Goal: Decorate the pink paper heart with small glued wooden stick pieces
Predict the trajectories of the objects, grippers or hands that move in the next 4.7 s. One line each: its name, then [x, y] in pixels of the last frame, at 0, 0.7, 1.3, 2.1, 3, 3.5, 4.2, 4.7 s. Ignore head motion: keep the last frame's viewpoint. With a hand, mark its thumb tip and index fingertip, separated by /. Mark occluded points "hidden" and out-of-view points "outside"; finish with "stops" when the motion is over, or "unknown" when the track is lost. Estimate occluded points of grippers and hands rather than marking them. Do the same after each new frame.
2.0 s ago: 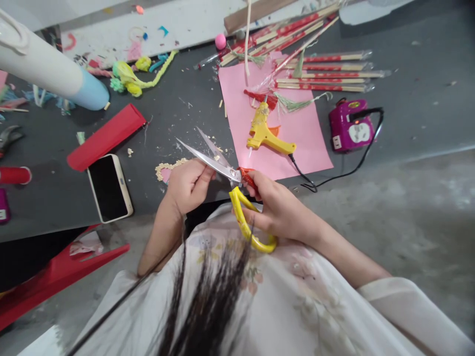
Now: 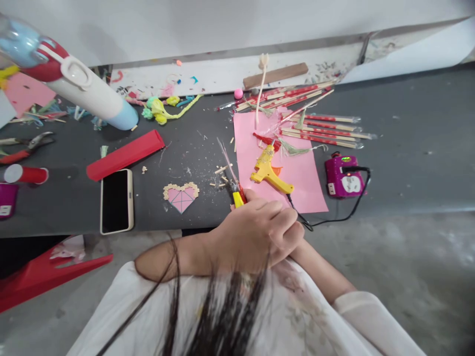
scissors with yellow and red handles: [235, 187] [237, 189] [240, 202] [240, 216] [241, 218] [241, 215] [234, 216] [228, 217]
left hand: [290, 236]/[284, 233] [241, 219]/[248, 209] [216, 195]/[218, 199] [218, 207]/[224, 207] [217, 206]/[217, 212] [216, 205]/[221, 207] [212, 214]/[213, 218] [204, 215]/[209, 216]
right hand: [253, 216]/[242, 207] [234, 213]/[242, 203] [237, 225]/[246, 207] [232, 250]/[240, 211] [232, 253]/[238, 214] [234, 242]/[238, 219] [228, 237]/[238, 230] [222, 236]/[234, 232]

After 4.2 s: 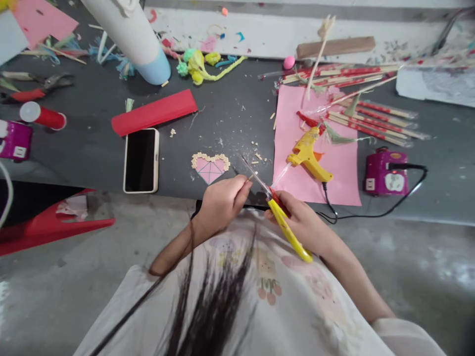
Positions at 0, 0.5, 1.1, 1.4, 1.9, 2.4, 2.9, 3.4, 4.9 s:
scissors with yellow and red handles: [269, 193] [261, 193] [260, 192] [260, 193] [257, 196] [258, 194] [259, 194] [260, 190] [261, 177]
short thin wooden stick: [250, 178] [244, 177] [242, 176] [242, 177] [237, 180] [239, 179] [239, 178] [243, 171] hidden
left hand: [250, 186]/[246, 192] [239, 186]/[240, 190] [238, 190]/[242, 179] [238, 186]/[239, 187] [234, 186]/[230, 200] [233, 186]/[231, 198] [234, 186]/[229, 201] [238, 181]/[238, 185] [244, 158]/[236, 173]
right hand: [262, 211]/[268, 208] [254, 210]/[264, 209] [253, 209]/[266, 210] [251, 211]/[265, 210] [248, 218]/[260, 197] [252, 221]/[261, 197] [253, 214]/[266, 207] [250, 208]/[262, 201] [255, 206]/[262, 192]

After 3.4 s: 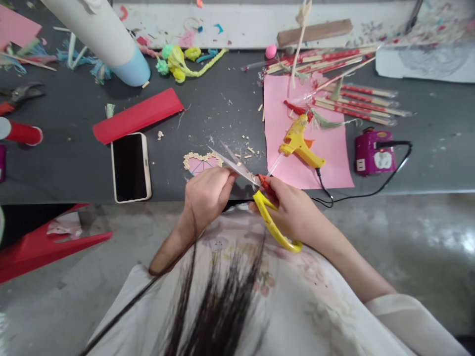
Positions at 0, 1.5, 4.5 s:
scissors with yellow and red handles: [257, 183] [256, 170] [265, 148]
left hand: [233, 177]/[234, 181] [237, 153]/[230, 169] [292, 159]/[305, 150]
right hand: [249, 202]/[260, 194] [253, 200]/[259, 185] [257, 164]/[256, 166]

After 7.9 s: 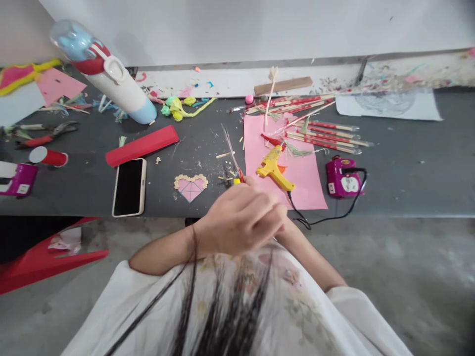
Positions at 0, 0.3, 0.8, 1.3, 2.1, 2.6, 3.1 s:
scissors with yellow and red handles: hidden [239, 181] [239, 190] [241, 194] [245, 170] [243, 176] [236, 191]
left hand: [275, 219]/[276, 208] [214, 177]/[216, 172] [211, 186]/[217, 188] [215, 189]/[213, 200] [236, 191]/[232, 206] [218, 173]/[218, 171] [212, 179]/[218, 183]

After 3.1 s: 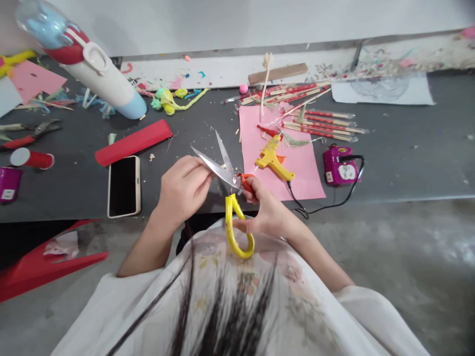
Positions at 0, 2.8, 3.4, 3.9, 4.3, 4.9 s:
scissors with yellow and red handles: [235, 184] hidden [240, 167] [243, 170] [238, 180] [237, 180]
left hand: [210, 172]/[216, 176] [214, 172]/[225, 162] [234, 197]/[221, 210] [218, 172]/[216, 169] [212, 172]/[219, 172] [213, 176]/[222, 175]

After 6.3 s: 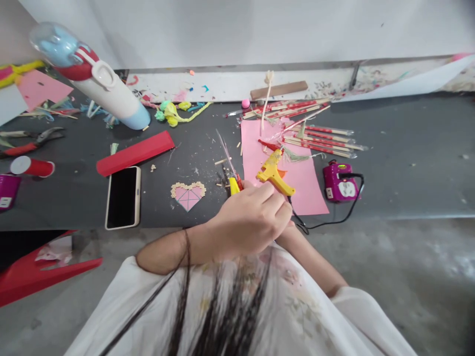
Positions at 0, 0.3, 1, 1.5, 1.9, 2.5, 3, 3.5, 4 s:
scissors with yellow and red handles: [234, 175] [234, 175] [240, 186] [244, 193] [246, 177] [244, 180] [243, 180] [244, 180] [242, 191]
left hand: [281, 213]/[272, 216] [282, 216]/[273, 217] [227, 195]/[240, 185] [216, 187]/[220, 187] [239, 206]/[232, 219] [235, 208]/[227, 220] [235, 210]/[226, 222] [235, 211]/[226, 224] [221, 190]/[218, 176]

